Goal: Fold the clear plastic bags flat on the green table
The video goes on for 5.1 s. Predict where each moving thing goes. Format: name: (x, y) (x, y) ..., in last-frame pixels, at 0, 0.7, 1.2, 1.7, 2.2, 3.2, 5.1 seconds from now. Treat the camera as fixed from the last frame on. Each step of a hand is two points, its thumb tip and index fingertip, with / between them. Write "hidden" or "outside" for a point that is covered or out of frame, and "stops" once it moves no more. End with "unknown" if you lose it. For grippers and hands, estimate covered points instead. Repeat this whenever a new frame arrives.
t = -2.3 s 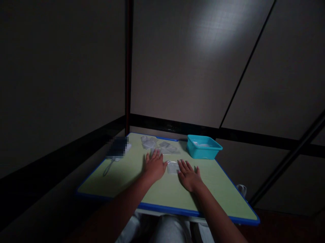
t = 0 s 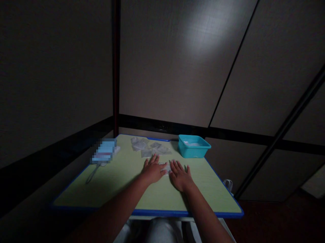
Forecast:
left hand: (167, 171)/(167, 163) (162, 171)/(164, 163) (163, 173)/(162, 162) (161, 164)/(163, 161) (159, 168)/(162, 166) (156, 170)/(165, 162) unknown
right hand: (172, 170)/(171, 161) (172, 167)/(171, 157) (179, 170)/(180, 162) (176, 170)/(175, 159) (164, 183)/(162, 180) (165, 180)/(164, 178) (180, 167)/(177, 163)

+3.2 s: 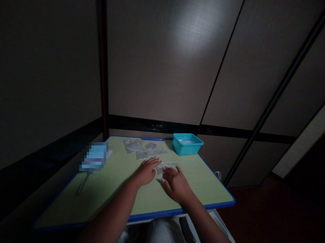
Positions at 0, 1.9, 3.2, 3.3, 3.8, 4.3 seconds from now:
clear plastic bag: (164, 168) hidden (145, 176) stops
right hand: (164, 181)/(162, 179) (177, 166)/(174, 163) (158, 165)/(157, 164) (154, 165)/(154, 165) (153, 167)/(154, 168) (150, 183)/(152, 177)

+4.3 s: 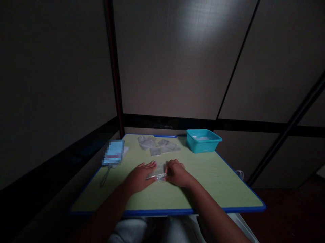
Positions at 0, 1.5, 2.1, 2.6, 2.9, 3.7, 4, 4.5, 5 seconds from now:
clear plastic bag: (160, 171) (158, 172) (158, 172) (158, 172) (153, 172) (151, 168) stops
left hand: (156, 179)/(159, 166) (152, 174)/(160, 166) (154, 175)/(159, 166) (152, 174)/(158, 165) (150, 172)/(155, 164) (148, 175)/(154, 163) (151, 176)/(154, 165) stops
right hand: (165, 179)/(166, 174) (166, 172)/(160, 167) (163, 170)/(161, 170) (166, 175)/(162, 172) (155, 185)/(153, 167) (150, 175)/(151, 161) (158, 173)/(160, 161) (154, 169)/(157, 156) (154, 169)/(158, 158)

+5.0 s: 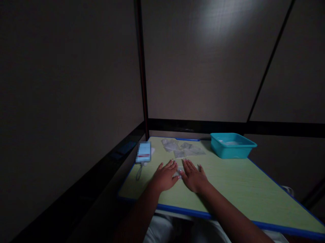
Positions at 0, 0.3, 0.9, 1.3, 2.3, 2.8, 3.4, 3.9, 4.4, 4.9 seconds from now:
right hand: (181, 171)/(184, 160) (187, 170)/(188, 160) (182, 170)/(181, 160) (186, 170)/(186, 160) (186, 171)/(188, 160) (186, 169)/(189, 159) (182, 167)/(183, 158) (195, 166)/(196, 156) (186, 170)/(185, 160) (191, 167)/(191, 156)

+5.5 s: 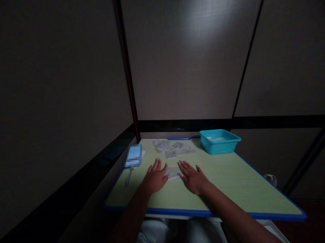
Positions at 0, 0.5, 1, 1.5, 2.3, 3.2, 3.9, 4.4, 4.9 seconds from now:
clear plastic bag: (174, 173) (175, 173) (173, 173) (170, 173) hidden (172, 173) (174, 171) (176, 169) (178, 166)
right hand: (181, 174)/(179, 163) (183, 172)/(185, 161) (175, 179)/(175, 165) (175, 181)/(175, 165) unknown

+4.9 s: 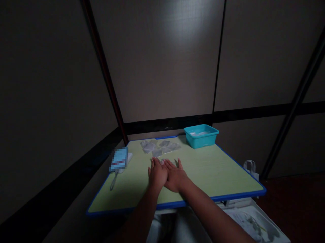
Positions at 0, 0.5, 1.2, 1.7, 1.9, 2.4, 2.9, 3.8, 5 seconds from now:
clear plastic bag: (162, 164) (165, 167) (169, 169) (172, 170) (173, 169) (171, 170) (173, 164) (175, 164) (172, 168)
left hand: (162, 164)/(156, 158) (162, 165)/(157, 157) (164, 168)/(159, 155) (168, 169)/(165, 156) (171, 168)/(168, 156) (167, 163)/(164, 152) (171, 165)/(168, 154) (169, 169)/(169, 155) (168, 165)/(169, 157)
right hand: (162, 179)/(161, 163) (165, 181)/(164, 165) (167, 181)/(172, 162) (169, 185)/(173, 160) (169, 187)/(174, 160) (169, 183)/(171, 164) (170, 184)/(171, 165) unknown

